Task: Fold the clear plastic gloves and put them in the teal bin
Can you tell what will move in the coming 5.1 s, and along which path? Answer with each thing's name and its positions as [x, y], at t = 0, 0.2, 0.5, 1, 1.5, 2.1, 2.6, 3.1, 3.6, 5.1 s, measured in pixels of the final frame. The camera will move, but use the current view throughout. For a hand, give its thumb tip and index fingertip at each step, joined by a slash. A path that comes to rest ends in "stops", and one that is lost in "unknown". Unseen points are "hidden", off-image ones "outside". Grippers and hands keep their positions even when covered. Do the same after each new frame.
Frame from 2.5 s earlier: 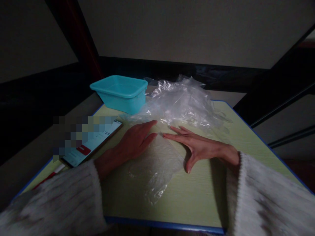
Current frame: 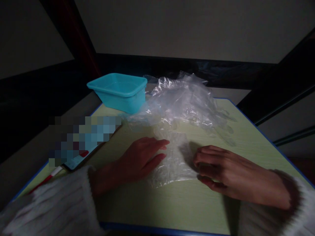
clear plastic glove: [171, 159] [172, 159] [172, 156] [173, 156] [172, 155] [173, 156] [173, 157] [172, 157] [172, 149] [176, 144]
left hand: [165, 153]/[170, 145] [168, 159]/[173, 151] [174, 180]/[182, 167] [176, 182]/[183, 168] [175, 182]/[181, 168] [177, 181]/[182, 167] [172, 168]/[179, 160] [161, 146]/[166, 143] [158, 144]/[163, 144] [156, 154]/[165, 131]
right hand: [198, 173]/[201, 180] [198, 173]/[201, 181] [198, 175]/[202, 183] [197, 176]/[200, 183] [200, 173]/[202, 183] [202, 172]/[192, 173] [197, 167]/[184, 161] [198, 165]/[187, 163] [202, 166]/[188, 163] [190, 137]/[194, 146]

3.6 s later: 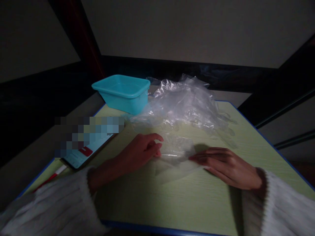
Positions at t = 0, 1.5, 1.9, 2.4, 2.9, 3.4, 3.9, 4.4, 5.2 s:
clear plastic glove: [175, 149] [178, 145] [178, 144] [177, 145] [176, 146] [177, 146] [180, 146] stops
left hand: [161, 145]/[165, 145] [159, 155]/[167, 132] [154, 152]/[168, 135] [149, 150]/[161, 133] [147, 150]/[159, 135] [155, 148]/[165, 140] [172, 171]/[179, 148] [173, 173]/[179, 149] [173, 174]/[179, 149]
right hand: [204, 167]/[190, 164] [192, 139]/[196, 147] [192, 139]/[196, 147] [193, 139]/[196, 147] [197, 141]/[199, 130] [198, 143]/[196, 130] [199, 141]/[200, 131] [196, 145]/[198, 135] [188, 173]/[185, 140]

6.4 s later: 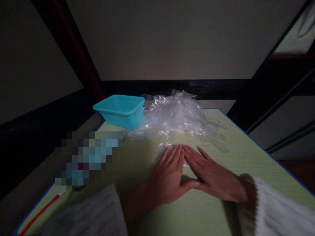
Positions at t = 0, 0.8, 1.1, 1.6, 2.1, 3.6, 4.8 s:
clear plastic glove: [177, 155] [179, 154] [179, 154] [176, 155] [174, 155] [174, 157] [172, 161]
left hand: [200, 183]/[185, 151] [201, 187]/[184, 151] [195, 181]/[179, 149] [180, 172]/[169, 147] [171, 167]/[164, 145] [160, 149]/[159, 137] [180, 202]/[188, 173]
right hand: [186, 187]/[181, 150] [187, 189]/[180, 149] [184, 184]/[180, 149] [184, 184]/[180, 149] [184, 184]/[179, 150] [192, 152]/[188, 155] [193, 176]/[185, 180]

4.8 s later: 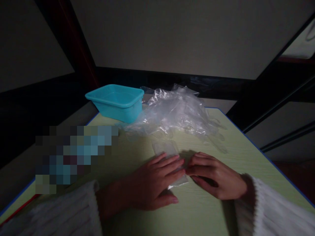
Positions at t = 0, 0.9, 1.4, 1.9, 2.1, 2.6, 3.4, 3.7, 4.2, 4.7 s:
left hand: [177, 204]/[186, 173] [176, 201]/[184, 167] [176, 202]/[181, 166] [176, 198]/[181, 166] [176, 198]/[183, 168] [175, 198]/[185, 171] [179, 205]/[186, 171] [179, 200]/[180, 161] [170, 171]/[170, 148] [166, 163]/[164, 142]
right hand: [193, 177]/[184, 180] [199, 179]/[191, 187] [190, 176]/[187, 176] [186, 175]/[187, 181] [187, 173]/[188, 180] [188, 172]/[186, 177] [193, 176]/[187, 181] stops

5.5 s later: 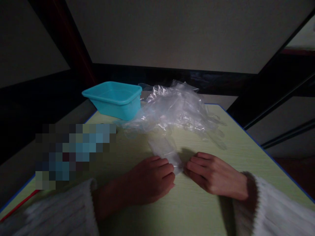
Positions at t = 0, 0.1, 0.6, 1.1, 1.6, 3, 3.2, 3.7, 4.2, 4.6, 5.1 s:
clear plastic glove: [167, 154] [167, 154] [169, 155] [169, 155] [169, 155] [175, 157] [176, 156] [174, 154] [170, 154] [169, 154] [172, 154]
left hand: [173, 181]/[167, 184] [174, 184]/[169, 182] [171, 184]/[170, 180] [171, 176]/[169, 181] [171, 173]/[168, 180] [165, 166]/[165, 175] [163, 162]/[159, 172] [162, 158]/[164, 163] [159, 155]/[157, 141] [157, 156]/[161, 144] [173, 180]/[177, 154]
right hand: [185, 171]/[190, 178] [186, 169]/[191, 177] [188, 170]/[188, 175] [190, 168]/[188, 174] [183, 174]/[175, 165] [185, 161]/[183, 166] [182, 156]/[184, 163] [177, 151]/[183, 157] [174, 150]/[174, 147] [175, 149]/[173, 140] [181, 147]/[175, 140]

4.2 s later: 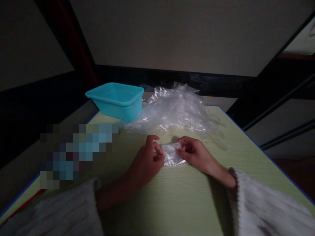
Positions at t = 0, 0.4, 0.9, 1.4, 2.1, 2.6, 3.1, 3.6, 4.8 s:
left hand: [161, 156]/[160, 142] [159, 156]/[163, 145] [175, 180]/[179, 155] [177, 182]/[175, 153] unknown
right hand: [176, 150]/[176, 148] [177, 150]/[175, 141] [183, 147]/[176, 140] [173, 173]/[170, 145] [174, 179]/[171, 147] [173, 180]/[169, 147] [178, 169]/[173, 165] [179, 161]/[176, 159] [186, 146]/[187, 136]

